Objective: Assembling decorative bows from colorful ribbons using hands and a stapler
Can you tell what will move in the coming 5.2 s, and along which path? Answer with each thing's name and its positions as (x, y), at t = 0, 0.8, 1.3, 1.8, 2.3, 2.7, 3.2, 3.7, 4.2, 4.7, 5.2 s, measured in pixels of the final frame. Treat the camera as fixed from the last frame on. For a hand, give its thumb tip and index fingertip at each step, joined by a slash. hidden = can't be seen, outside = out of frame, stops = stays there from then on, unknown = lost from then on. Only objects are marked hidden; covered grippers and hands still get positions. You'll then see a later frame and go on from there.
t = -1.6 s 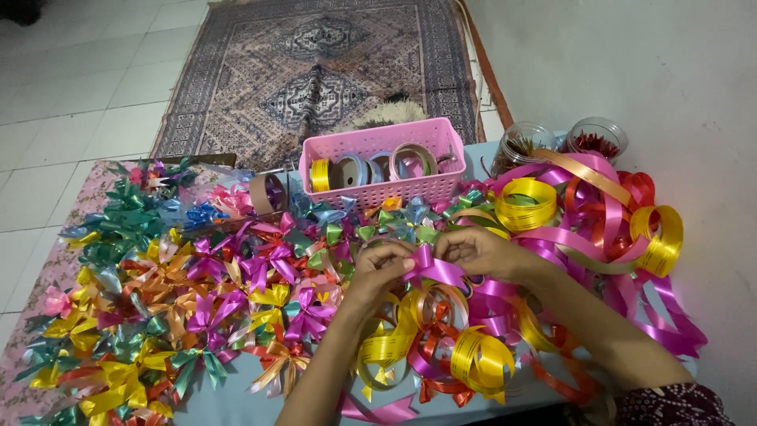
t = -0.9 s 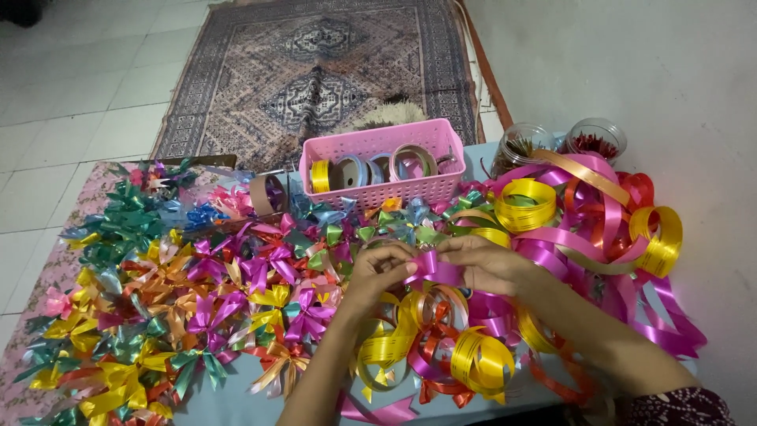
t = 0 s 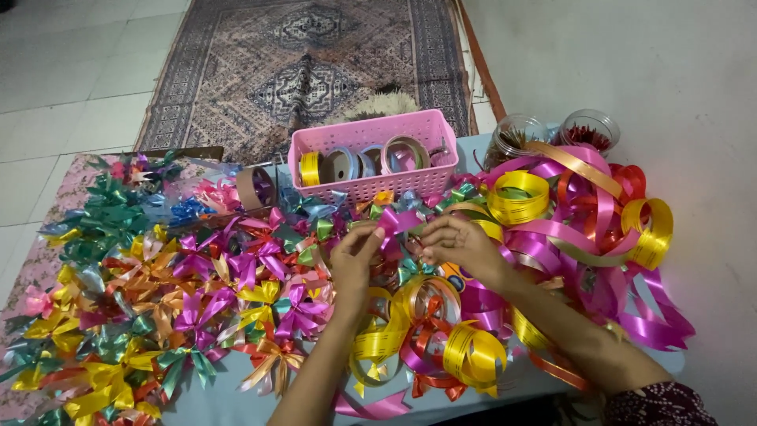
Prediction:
magenta ribbon bow: (397, 226) (423, 241) (427, 242) (426, 244) (430, 243) (431, 245) (430, 244) (423, 249) (415, 257) stops
left hand: (388, 233)/(388, 234) (411, 246)/(408, 243) (411, 247)/(412, 245) (411, 246)/(413, 245) (414, 247)/(417, 248) stops
right hand: (424, 254)/(422, 231) (427, 260)/(442, 202) (420, 260)/(421, 226) (419, 257)/(415, 242) (422, 252)/(431, 214) (422, 251)/(431, 216) (420, 253)/(422, 224) (419, 254)/(415, 247) (421, 254)/(417, 250) (419, 261)/(417, 261) (419, 266)/(416, 263)

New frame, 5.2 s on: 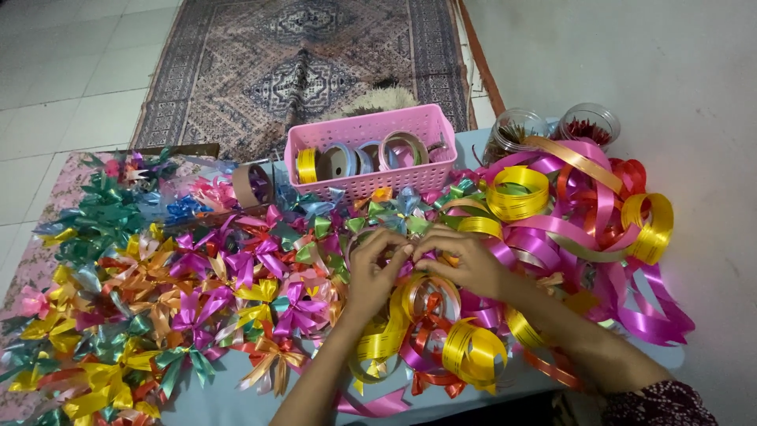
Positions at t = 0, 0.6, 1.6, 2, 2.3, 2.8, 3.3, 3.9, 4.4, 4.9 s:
right hand: (417, 264)/(414, 260) (421, 250)/(417, 248) (422, 254)/(418, 253) (419, 260)/(414, 261) (421, 257)/(418, 257) (425, 252)/(423, 252) (424, 247)/(417, 243) (426, 247)/(419, 245) (431, 258)/(424, 260) (424, 257)/(420, 253)

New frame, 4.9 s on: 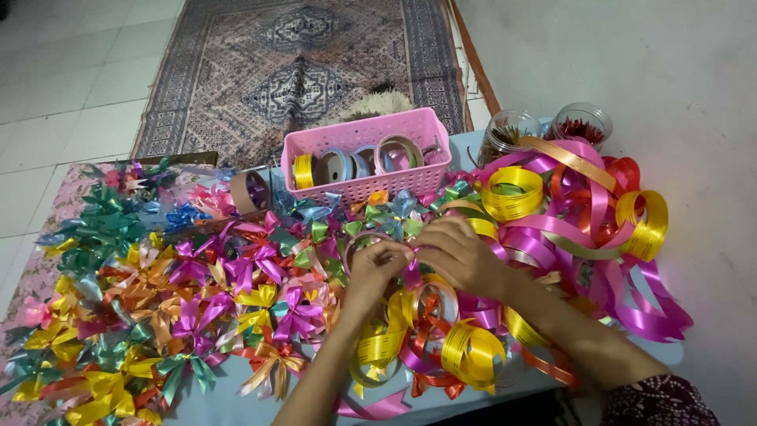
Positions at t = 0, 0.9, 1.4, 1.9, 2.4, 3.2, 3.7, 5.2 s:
magenta ribbon bow: (413, 264) (410, 261) (410, 261) (409, 260) (412, 258) (405, 248) (417, 238) (429, 246)
left hand: (413, 255)/(411, 247) (416, 255)/(417, 247) (414, 256)/(415, 249) (412, 256)/(415, 250) (418, 256)/(418, 249) (402, 241)/(399, 239) (406, 245)/(404, 243) (418, 256)/(417, 255)

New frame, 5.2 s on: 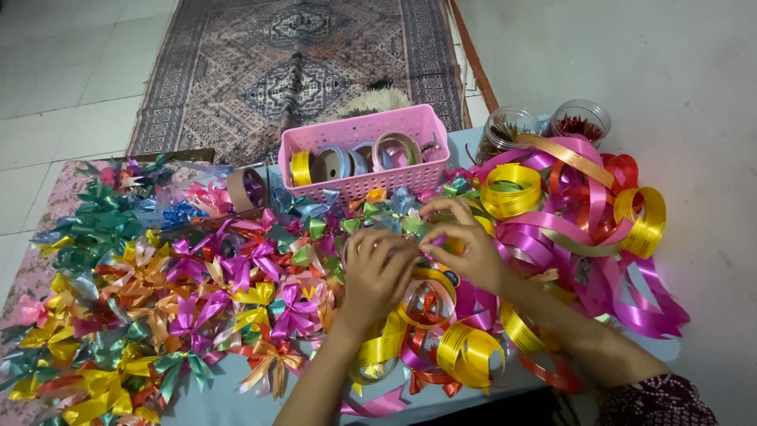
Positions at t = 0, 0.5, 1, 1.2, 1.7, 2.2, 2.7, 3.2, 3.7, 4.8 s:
magenta ribbon bow: (428, 244) (414, 250) (411, 249) (412, 248) (419, 253) (410, 248) (404, 241) (403, 235) (405, 233) (412, 240)
left hand: (417, 254)/(416, 253) (412, 253)/(412, 250) (412, 254)/(410, 247) (411, 253)/(409, 238) (419, 258)/(411, 251) (407, 245)/(403, 245) (398, 239)/(394, 240) (397, 238)/(393, 240) (397, 236)/(392, 242) (416, 248)/(410, 244)
right hand: (420, 247)/(421, 245) (416, 251)/(416, 251) (418, 254)/(415, 233) (426, 245)/(423, 233) (424, 252)/(428, 249) (413, 254)/(419, 250) (415, 245)/(418, 244) (398, 277)/(398, 245) (418, 251)/(412, 250) (420, 243)/(420, 236)

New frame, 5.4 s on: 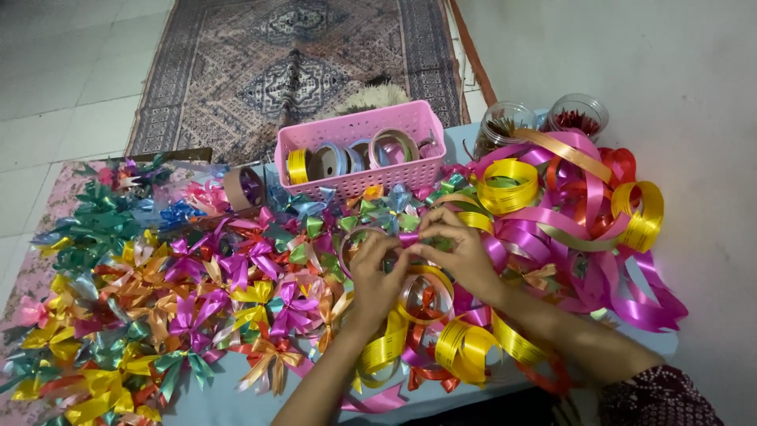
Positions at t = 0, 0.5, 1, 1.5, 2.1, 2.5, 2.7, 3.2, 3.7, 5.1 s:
magenta ribbon bow: (407, 240) (402, 233) (394, 226) (401, 229) (356, 217) (326, 224) (298, 235) (219, 249) (229, 259) (229, 259)
left hand: (411, 248)/(408, 245) (405, 244)/(394, 241) (402, 235)/(394, 232) (402, 237)/(394, 240) (364, 228)/(355, 223) (327, 224)/(301, 210) (292, 236)/(270, 224) (226, 261)/(199, 248) (335, 244)/(328, 227) (406, 267)/(407, 258)
right hand: (410, 247)/(416, 245) (424, 233)/(417, 228) (401, 260)/(399, 249) (404, 261)/(408, 261) (424, 233)/(417, 222) (426, 235)/(416, 229) (425, 237)/(415, 233) (426, 237)/(414, 238) (426, 237)/(414, 239) (489, 226)/(488, 220)

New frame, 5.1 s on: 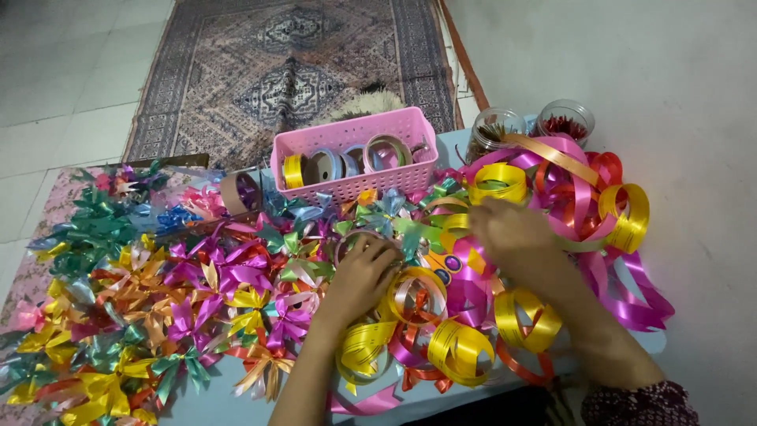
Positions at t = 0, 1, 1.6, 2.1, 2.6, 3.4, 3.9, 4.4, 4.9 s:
magenta ribbon strip: hidden (498, 221) (411, 259) (375, 264) (332, 249) (367, 243) (396, 249) (403, 256) (404, 258)
left hand: (398, 267)/(399, 259) (402, 264)/(402, 259) (401, 265)/(418, 265) (389, 259)/(394, 235) (286, 234)/(321, 236) (333, 232)/(342, 236) (375, 246)/(374, 242) (397, 257)/(408, 260) (406, 264)/(409, 259)
right hand: (478, 226)/(477, 220) (505, 208)/(502, 206) (424, 260)/(417, 256) (409, 270)/(400, 267) (417, 245)/(414, 242) (435, 227)/(423, 224) (418, 253)/(415, 251) (416, 246)/(412, 243) (421, 238)/(414, 232)

